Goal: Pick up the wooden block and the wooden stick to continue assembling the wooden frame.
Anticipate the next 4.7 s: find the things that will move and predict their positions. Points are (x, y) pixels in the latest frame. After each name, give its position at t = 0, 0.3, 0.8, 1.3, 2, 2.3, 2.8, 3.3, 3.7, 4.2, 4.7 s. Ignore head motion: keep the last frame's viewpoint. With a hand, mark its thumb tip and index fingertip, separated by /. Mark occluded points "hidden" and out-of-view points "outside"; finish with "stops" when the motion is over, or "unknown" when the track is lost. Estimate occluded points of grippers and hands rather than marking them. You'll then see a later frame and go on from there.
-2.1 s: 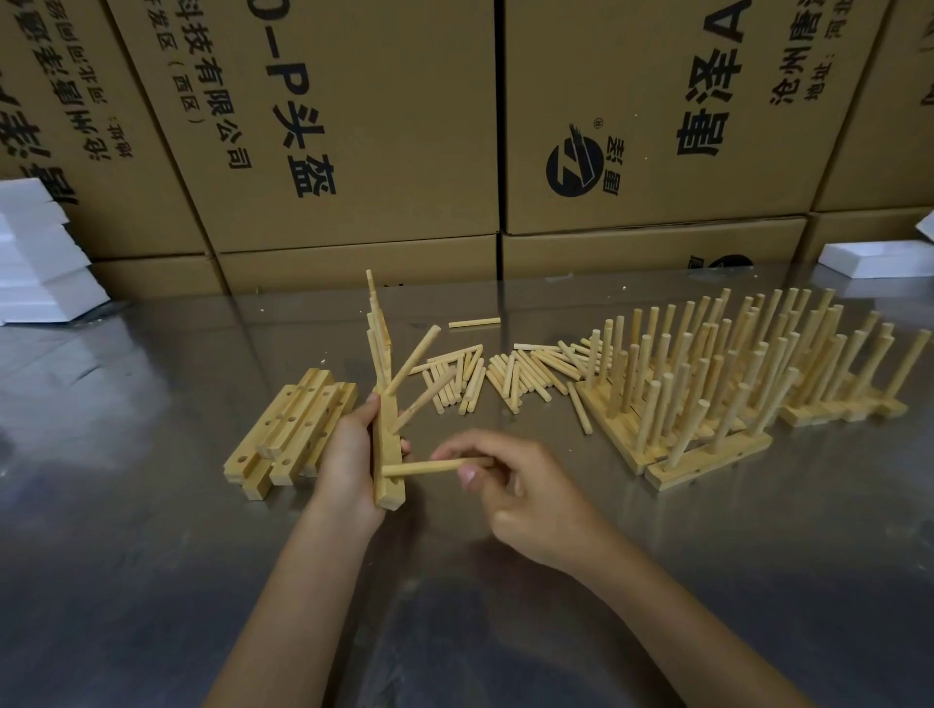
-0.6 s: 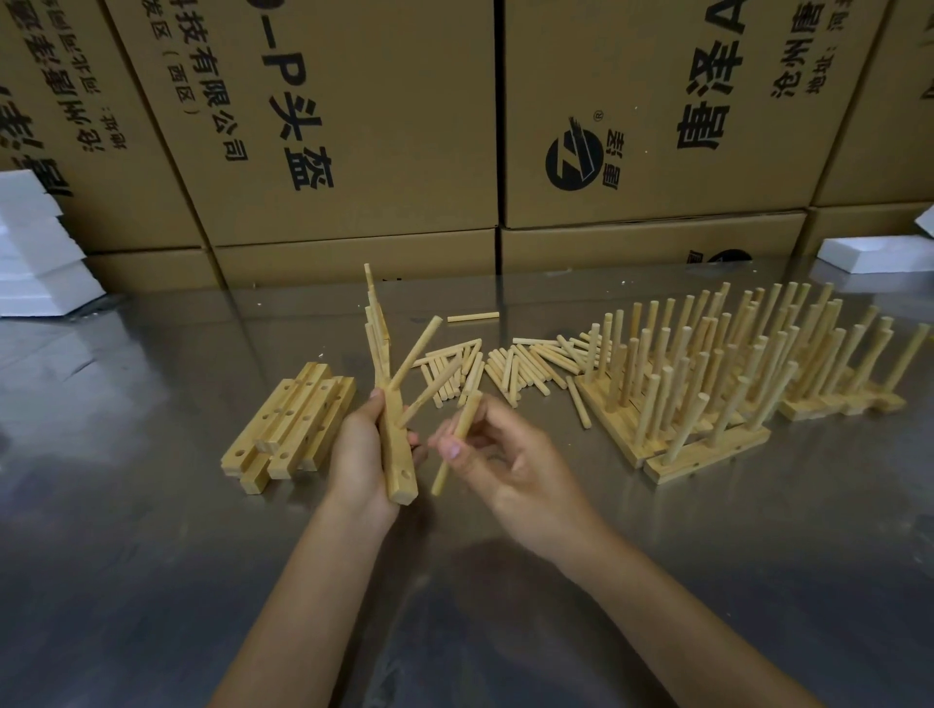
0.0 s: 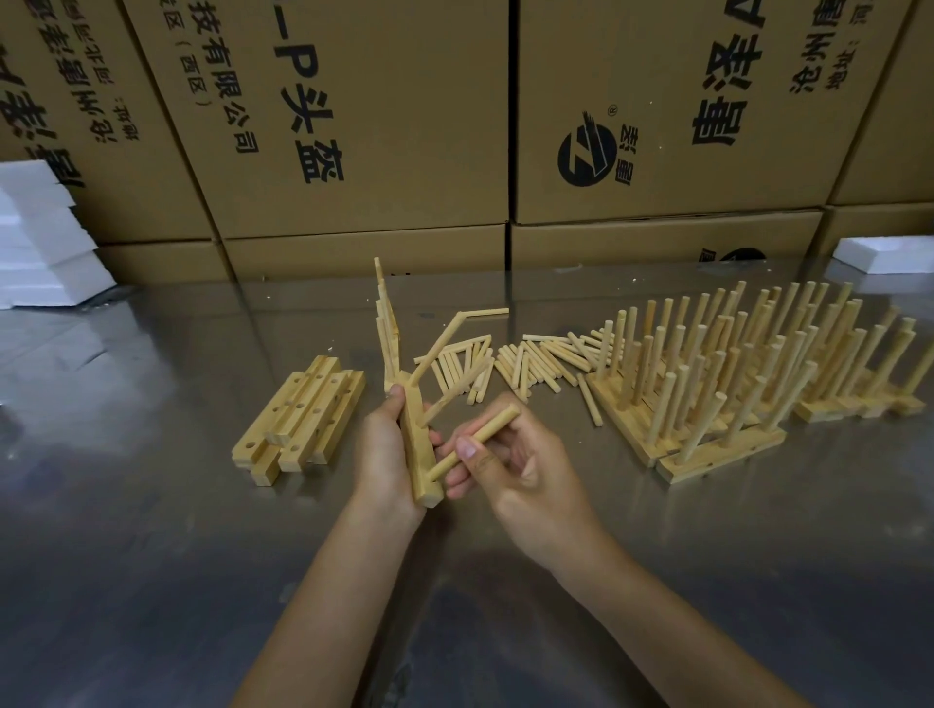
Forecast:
wooden stick: (473, 444) (478, 442) (479, 436) (511, 427) (477, 452) (483, 466) (459, 485) (471, 450) (454, 419) (469, 411) (430, 419)
left hand: (403, 384)/(433, 419) (398, 375)/(432, 403) (406, 383)/(435, 408) (392, 387)/(414, 381) (401, 393)/(425, 393) (404, 388)/(427, 397) (408, 384)/(435, 393) (415, 396)/(449, 408) (393, 409)/(426, 412) (392, 413)/(401, 404) (397, 444)/(417, 450)
right hand: (456, 442)/(461, 446) (457, 439)/(462, 440) (461, 439)/(474, 443) (512, 432)/(489, 435) (460, 454)/(479, 451) (466, 469)/(447, 468) (482, 486)/(443, 485) (457, 475)/(468, 440) (430, 484)/(437, 483) (449, 454)/(444, 461) (444, 467)/(436, 461)

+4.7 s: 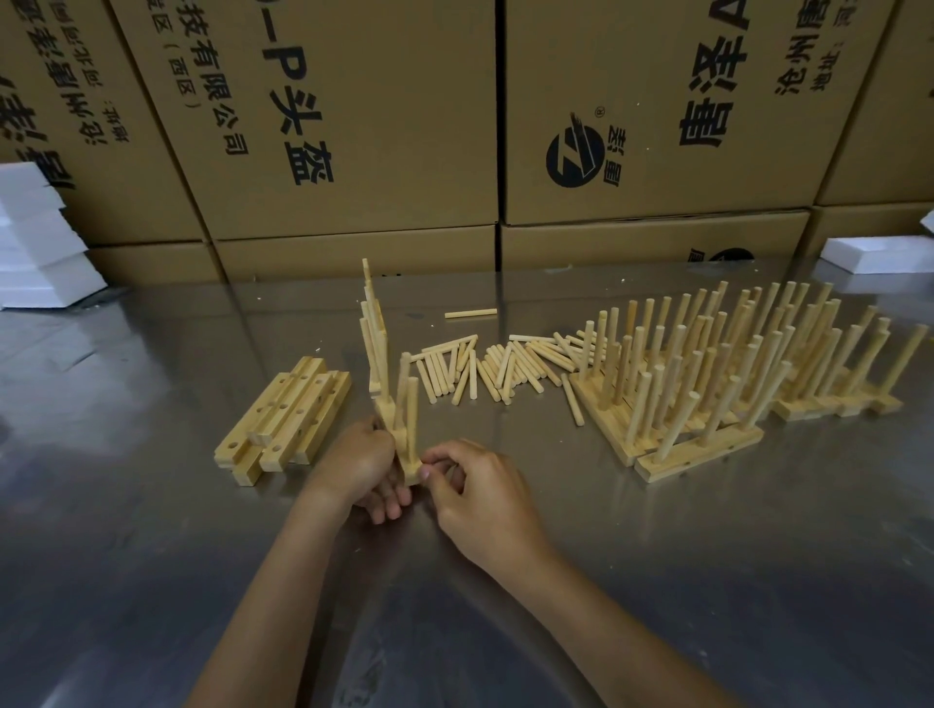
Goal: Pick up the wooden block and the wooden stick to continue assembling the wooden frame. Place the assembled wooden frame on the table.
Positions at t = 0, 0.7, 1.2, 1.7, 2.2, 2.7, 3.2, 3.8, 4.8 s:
wooden block with pegs: (398, 442) (379, 440) (380, 418) (382, 374) stops
wooden stick: (412, 419) (380, 423) hidden hidden hidden hidden hidden hidden hidden
wooden block with holes: (325, 416) (325, 416) (325, 416) (325, 416) (337, 405) (385, 442) (427, 461) (440, 461) (394, 450)
wooden stick: hidden hidden hidden hidden hidden (473, 405) (524, 396) (498, 415) (419, 364)
assembled wooden peg frame: (374, 337) (374, 337) (372, 322) (369, 305) stops
left hand: (380, 444)/(401, 450) (369, 458)/(377, 475) (369, 428)/(382, 425) (362, 411)/(362, 400) (324, 421)/(316, 407) (413, 431)/(395, 391) (462, 440)/(468, 394) (471, 433)/(491, 372) (401, 406)/(413, 396)
right hand: (424, 466)/(416, 460) (402, 458)/(391, 440) (390, 418)/(383, 412) (410, 393)/(394, 358) (439, 399)/(435, 380) (479, 429)/(478, 416) (538, 422)/(537, 420) (513, 430)/(511, 435) (512, 421)/(515, 389)

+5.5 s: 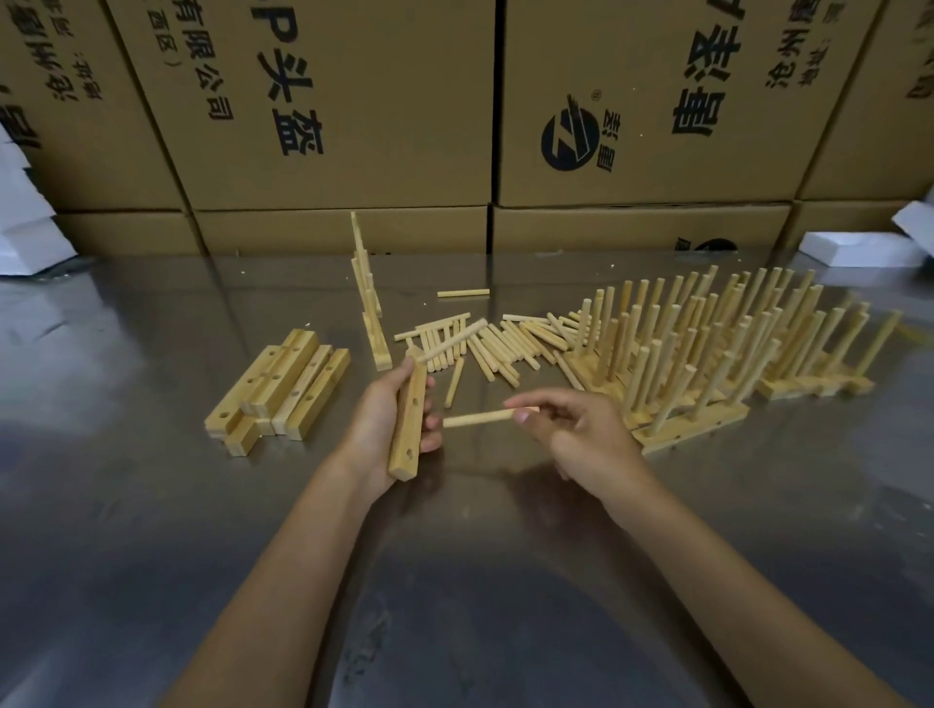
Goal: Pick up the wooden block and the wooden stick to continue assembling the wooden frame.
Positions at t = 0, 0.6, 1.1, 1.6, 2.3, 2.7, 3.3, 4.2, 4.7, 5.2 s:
wooden block with holes: (410, 418) (446, 431) (451, 426) (468, 438) (389, 410) (381, 409) (397, 419) (411, 418) (392, 417) (372, 398)
wooden stick: (452, 342) (503, 353) (509, 345) (546, 388) (405, 326) (393, 324) (424, 336) (417, 331) (355, 342) (344, 330)
wooden stick: (489, 418) (505, 402) (506, 425) (519, 439) (415, 363) (402, 360) (436, 377) (429, 365) (387, 369) (369, 358)
wooden stick: (454, 381) (454, 381) (454, 381) (454, 381) (454, 381) (455, 382) (437, 444) (443, 415) (425, 401) (398, 391)
wooden block with holes: (320, 393) (320, 393) (320, 393) (320, 393) (320, 393) (320, 393) (320, 393) (320, 393) (326, 367) (320, 362)
left hand: (417, 361)/(436, 388) (457, 363)/(489, 400) (459, 355)/(487, 391) (488, 370)/(500, 403) (370, 354)/(409, 373) (363, 356)/(401, 375) (379, 354)/(419, 376) (379, 364)/(424, 378) (335, 381)/(339, 361) (322, 400)/(326, 375)
right hand: (517, 411)/(504, 407) (497, 409)/(488, 400) (486, 424)/(502, 453) (494, 431)/(497, 467) (490, 417)/(481, 409) (468, 391)/(466, 396) (446, 445)/(414, 434) (406, 469)/(419, 428) (410, 450)/(415, 440) (389, 433)/(398, 426)

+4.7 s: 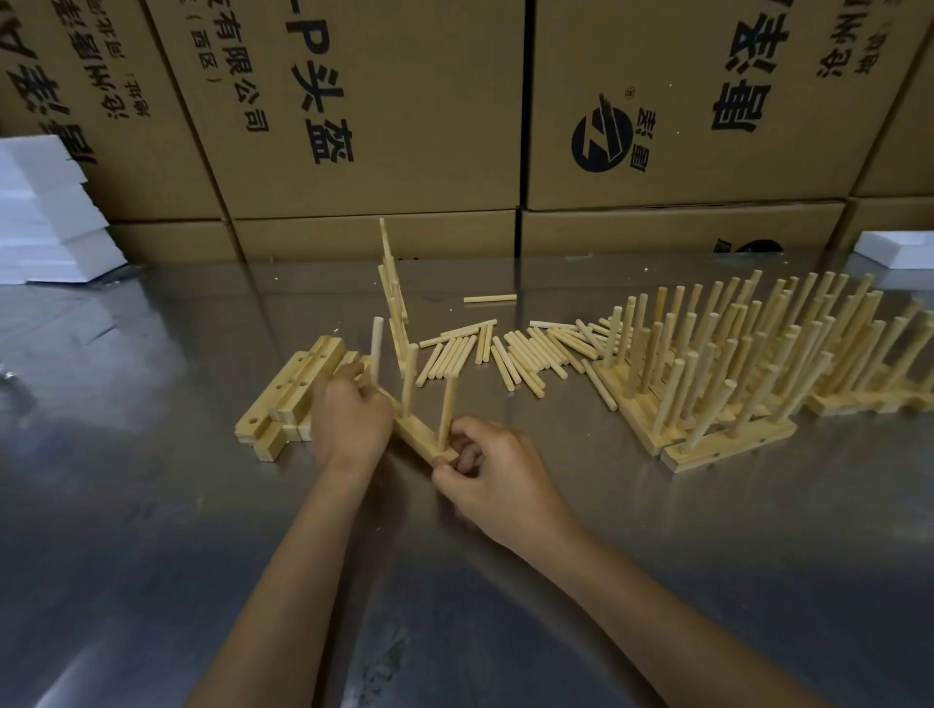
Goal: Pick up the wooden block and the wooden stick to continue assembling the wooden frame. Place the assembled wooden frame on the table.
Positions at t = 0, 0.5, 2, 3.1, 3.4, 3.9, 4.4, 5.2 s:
wooden block with holes: (413, 428) (395, 408) (380, 366) stops
wooden stick: (376, 352) (368, 340) (355, 314) stops
wooden stick: (409, 380) (393, 367) (373, 329) stops
wooden stick: (447, 412) (421, 400) (394, 346) (394, 346) (394, 346) (394, 346) (394, 346) hidden
wooden block with holes: (350, 374) (345, 369) (455, 426) (441, 450) (443, 456) (453, 458) (457, 451) (412, 437)
wooden stick: hidden hidden hidden (514, 402) (516, 420) (526, 421) (533, 416) (470, 381)
left hand: (358, 389)/(364, 368) (346, 407)/(350, 382) (448, 386)/(469, 397) (477, 389)/(504, 378) (486, 389)/(512, 375) (496, 392)/(518, 372) (502, 393)/(518, 362) (424, 370)/(422, 362)
right hand: (431, 461)/(436, 451) (411, 442)/(420, 435) (548, 404)/(545, 375) (516, 420)/(528, 457) (522, 425)/(538, 463) (536, 424)/(513, 420) (527, 408)/(516, 409) (520, 384)/(530, 390)

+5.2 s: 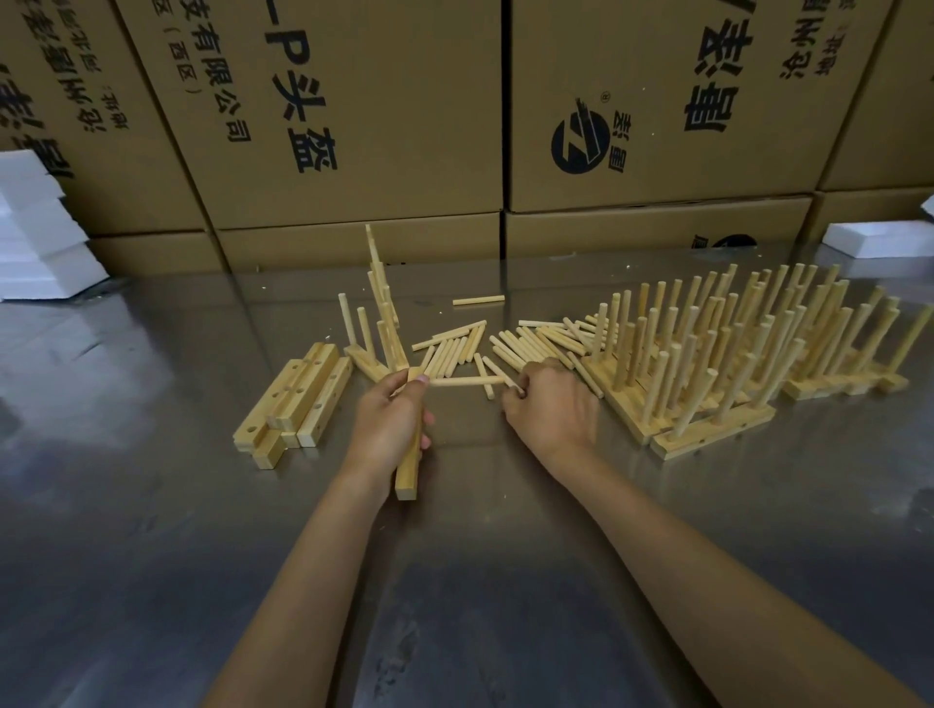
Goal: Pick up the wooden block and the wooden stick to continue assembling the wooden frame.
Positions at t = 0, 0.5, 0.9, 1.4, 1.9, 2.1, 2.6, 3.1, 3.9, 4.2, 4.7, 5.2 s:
wooden block with holes: (410, 438) (423, 436) (445, 439) (463, 447) (393, 429) (391, 425) (401, 429) (404, 430) (419, 436) (433, 435) (422, 420) (453, 425)
wooden stick: (464, 381) (473, 358) (511, 382) (536, 397) (433, 352) (418, 344) (441, 355) (443, 352) (463, 364) (488, 370) (438, 347) (416, 359)
wooden stick: (506, 378) (514, 371) (476, 429) (493, 443) (439, 388) (419, 376) (449, 391) (447, 389) (470, 404) (488, 419) (458, 376) (446, 384)
wooden stick: (483, 375) (483, 375) (483, 375) (483, 375) (483, 375) (483, 375) (501, 372) (537, 392) (450, 472) (459, 480) (480, 416) (480, 413)
left hand: (419, 372)/(416, 364) (431, 381)/(447, 388) (458, 375)/(474, 386) (479, 381)/(486, 364) (387, 378)/(412, 384) (387, 379)/(415, 377) (399, 372)/(425, 393) (403, 375)/(427, 389) (416, 376)/(440, 390) (427, 372)/(443, 370) (396, 380)/(422, 379) (306, 377)/(319, 360)
right hand: (512, 382)/(522, 387) (496, 379)/(494, 382) (476, 435)/(460, 406) (498, 447)/(507, 471) (532, 393)/(523, 384) (513, 395)/(516, 395) (514, 381)/(519, 386) (547, 373)/(550, 368) (453, 474)/(448, 486) (455, 481)/(462, 500) (425, 462)/(452, 479) (478, 456)/(501, 458)

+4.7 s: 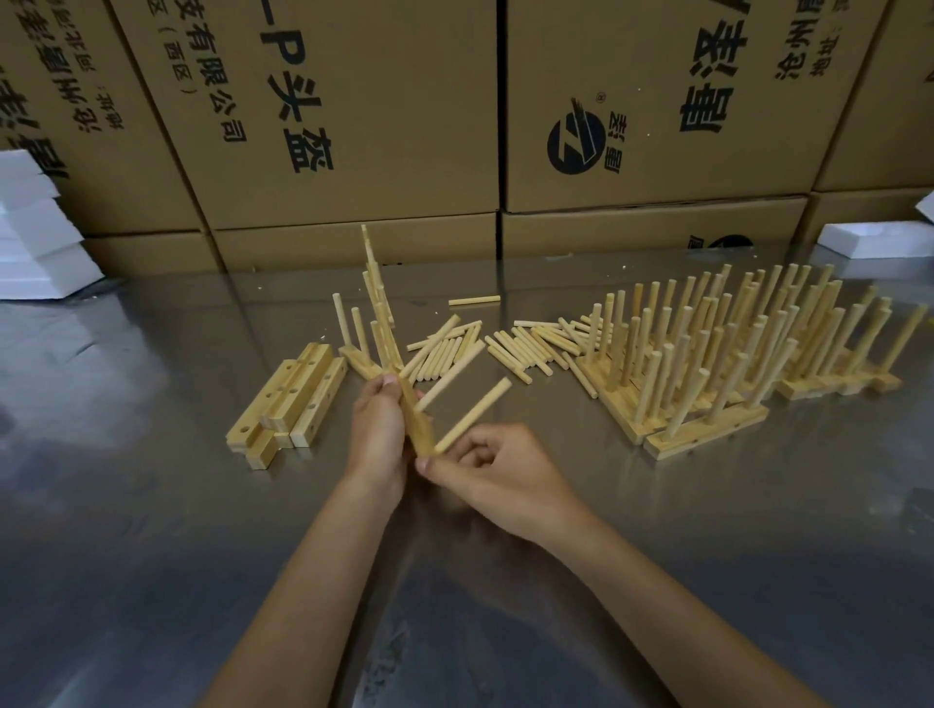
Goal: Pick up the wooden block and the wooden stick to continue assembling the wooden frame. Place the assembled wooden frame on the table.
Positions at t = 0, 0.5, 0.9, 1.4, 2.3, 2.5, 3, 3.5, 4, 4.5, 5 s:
wooden block with holes: (368, 368) (368, 368) (368, 368) (326, 337) stops
wooden stick: (341, 320) (341, 320) (341, 320) (302, 294) stops
wooden stick: (360, 334) (360, 334) (360, 334) (315, 304) stops
wooden stick: hidden (373, 348) (373, 348) (330, 313) stops
wooden block with holes: (414, 420) (445, 425) (419, 417) (376, 373) stops
wooden stick: (430, 347) (408, 359) (384, 354) (349, 317) stops
wooden stick: (451, 377) (438, 385) (414, 378) (367, 337) stops
wooden stick: (473, 416) (472, 413) (447, 406) (390, 358) stops
wooden block with holes: (299, 387) (299, 382) (300, 378) (300, 368) (492, 391) (459, 438) (427, 433) (438, 436) (444, 444) (450, 446) (457, 453)
wooden stick: hidden hidden hidden hidden hidden hidden (524, 409) (498, 378) (500, 394) (503, 397) (520, 418)
left hand: (390, 381)/(415, 379) (299, 377)/(312, 360) (306, 404)/(295, 387) (298, 411)/(298, 387) (485, 379)/(507, 390) (455, 368)/(467, 379) (432, 372)/(453, 394) (456, 386)/(473, 397) (468, 388)/(487, 393) (473, 390)/(490, 385) (479, 397)/(497, 398)
right hand: (417, 463)/(444, 479) (471, 456)/(494, 458) (438, 447)/(462, 444) (381, 393)/(410, 397) (487, 379)/(489, 394) (457, 402)/(462, 417) (510, 399)/(530, 383) (491, 387)/(484, 381) (504, 393)/(497, 393) (515, 397)/(508, 404) (516, 392)/(514, 393)

